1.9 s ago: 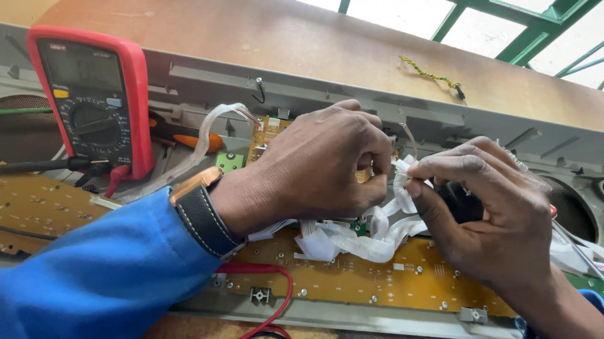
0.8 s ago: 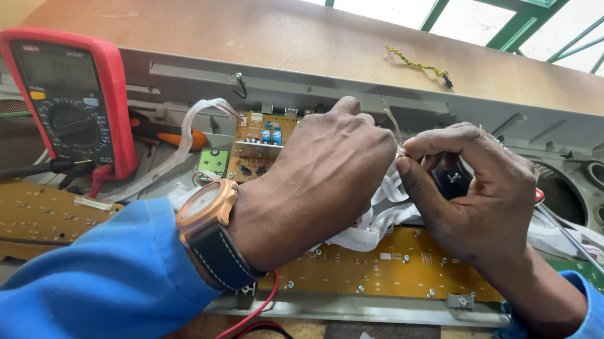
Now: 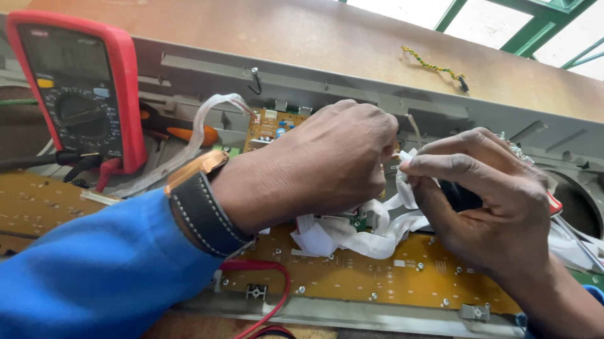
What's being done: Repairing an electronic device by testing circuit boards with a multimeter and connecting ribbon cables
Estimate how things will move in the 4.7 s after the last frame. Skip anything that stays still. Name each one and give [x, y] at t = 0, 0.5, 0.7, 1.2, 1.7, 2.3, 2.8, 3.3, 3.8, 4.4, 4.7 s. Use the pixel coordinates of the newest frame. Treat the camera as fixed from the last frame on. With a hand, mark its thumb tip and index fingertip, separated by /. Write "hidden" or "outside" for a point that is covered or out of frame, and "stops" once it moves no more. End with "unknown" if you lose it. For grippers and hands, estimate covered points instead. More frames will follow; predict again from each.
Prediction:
thin cable in white foam sleeve: [406, 186] [395, 189] [394, 189] [393, 190] [389, 194] [408, 186] [426, 178] [396, 160] [417, 171] stops
short white-wrapped cable with loose end: [377, 213] [377, 213] [377, 213] [377, 213] [377, 213] [377, 213] [377, 213] [383, 196] [393, 196] [399, 215] [399, 220]
left hand: [370, 167]/[376, 166] [376, 175]/[373, 169] [376, 172]/[374, 168] [372, 172]/[370, 169] [368, 172]/[364, 165] [386, 171]/[383, 125] [386, 163]/[380, 126] [371, 159]/[378, 131] [375, 155]/[382, 134] [377, 113]/[381, 103] [369, 114]/[374, 99]
right hand: [410, 169]/[404, 168] [400, 169]/[381, 167] [397, 170]/[380, 168] [397, 176]/[380, 170] [389, 184]/[379, 175] [386, 175]/[377, 151] [375, 185]/[394, 163] [394, 207]/[393, 191] [409, 202]/[396, 144] [438, 246]/[430, 236] [441, 193]/[435, 192]

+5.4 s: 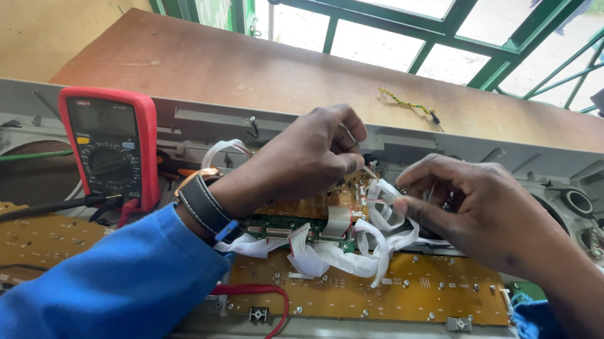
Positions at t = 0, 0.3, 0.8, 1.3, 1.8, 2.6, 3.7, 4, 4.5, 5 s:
thin cable in white foam sleeve: [390, 193] [394, 201] [394, 198] [395, 197] [391, 204] [389, 206] [391, 206] [394, 205] [395, 204] [400, 209]
left hand: [360, 161]/[365, 148] [382, 157]/[377, 128] [372, 142]/[367, 113] [377, 145]/[374, 157] [376, 142]/[371, 155] [378, 137]/[375, 152] [377, 140]/[369, 156] [375, 139]/[365, 156] [366, 123]/[363, 136] [346, 169]/[349, 165]
right hand: [395, 208]/[401, 201] [384, 179]/[377, 161] [381, 161]/[380, 168] [382, 160]/[381, 166] [377, 160]/[376, 163] [377, 157]/[377, 160] [375, 162]/[374, 167] [376, 162]/[375, 166] [380, 156]/[387, 157] [387, 155]/[394, 154]

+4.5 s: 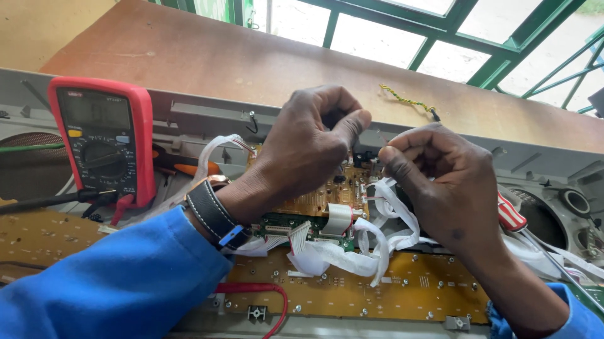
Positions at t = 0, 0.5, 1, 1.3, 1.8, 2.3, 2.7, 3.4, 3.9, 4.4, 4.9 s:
left hand: [369, 120]/[365, 133] [346, 166]/[349, 163] [352, 153]/[350, 155] [355, 172]/[350, 160] [354, 192]/[356, 150] [353, 192]/[352, 153] [353, 191]/[352, 155] [349, 181]/[348, 153] [351, 184]/[351, 151] [360, 168]/[351, 155] [357, 174]/[348, 159]
right hand: [383, 154]/[389, 154] [389, 153]/[396, 152] [391, 152]/[402, 142] [390, 152]/[385, 142] [370, 159]/[359, 148] [374, 158]/[354, 156] [385, 160]/[352, 156] [358, 164]/[343, 155] [360, 164]/[347, 159] [360, 162]/[347, 156] [365, 163]/[351, 158]

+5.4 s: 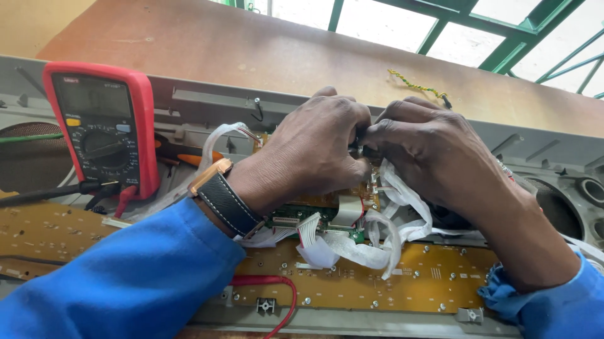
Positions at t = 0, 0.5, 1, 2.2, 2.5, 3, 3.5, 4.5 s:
left hand: [364, 165]/[352, 150] [355, 130]/[352, 156] [379, 139]/[359, 142] [352, 121]/[362, 131] [349, 123]/[361, 136] [343, 135]/[347, 140] [345, 139]/[349, 147] [345, 137]/[354, 132]
right hand: [376, 142]/[358, 144] [377, 139]/[377, 134] [377, 148]/[384, 145] [373, 136]/[378, 128] [367, 140]/[371, 133] [373, 148]/[370, 141] [371, 144]/[367, 139] [373, 150]/[359, 141]

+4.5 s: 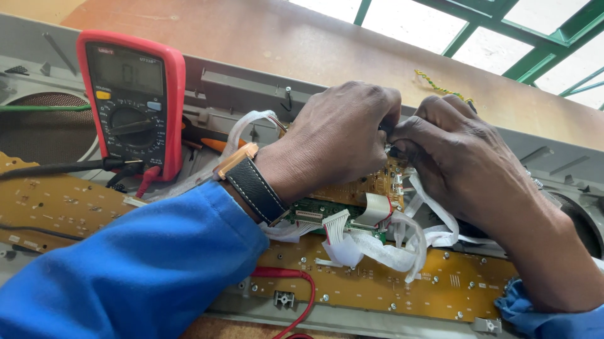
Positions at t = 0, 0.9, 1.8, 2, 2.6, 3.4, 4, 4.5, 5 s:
left hand: [378, 136]/[387, 131] [378, 135]/[385, 132] [378, 150]/[379, 143] [378, 154]/[389, 144] [385, 154]/[382, 142] [385, 147]/[380, 144] [383, 155]/[377, 144] [381, 138]/[397, 134] [385, 137]/[392, 143]
right hand: [408, 151]/[393, 141] [400, 146]/[395, 146] [414, 144]/[395, 136] [411, 145]/[404, 137] [436, 152]/[403, 143] [422, 149]/[399, 145] [418, 142]/[407, 141] [411, 146]/[411, 141] [409, 150]/[405, 140]

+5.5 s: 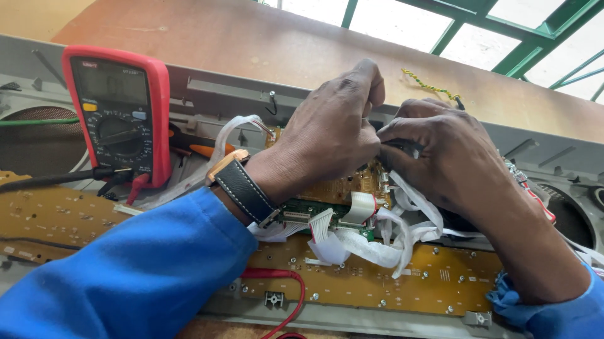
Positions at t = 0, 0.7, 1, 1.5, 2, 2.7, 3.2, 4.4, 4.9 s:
thin cable in white foam sleeve: [416, 197] [417, 196] [412, 179] stops
wide white-wrapped ribbon cable: [374, 251] [374, 251] [374, 251] [374, 251] [374, 251] [373, 256] [381, 248] [389, 252] [376, 244]
left hand: [356, 130]/[372, 108] [355, 124]/[373, 105] [355, 125]/[373, 108] [370, 132]/[380, 115] [372, 135]/[379, 117] [372, 136]/[380, 119] [375, 137]/[382, 122] [427, 219]/[424, 192] [409, 207]/[414, 211]
right hand: [375, 151]/[373, 144] [383, 145]/[385, 139] [390, 179]/[400, 161] [405, 227]/[394, 212] [432, 215]/[426, 216] [413, 266]/[401, 248] [413, 264]/[408, 254] [440, 186]/[424, 227] [396, 259]/[387, 235]

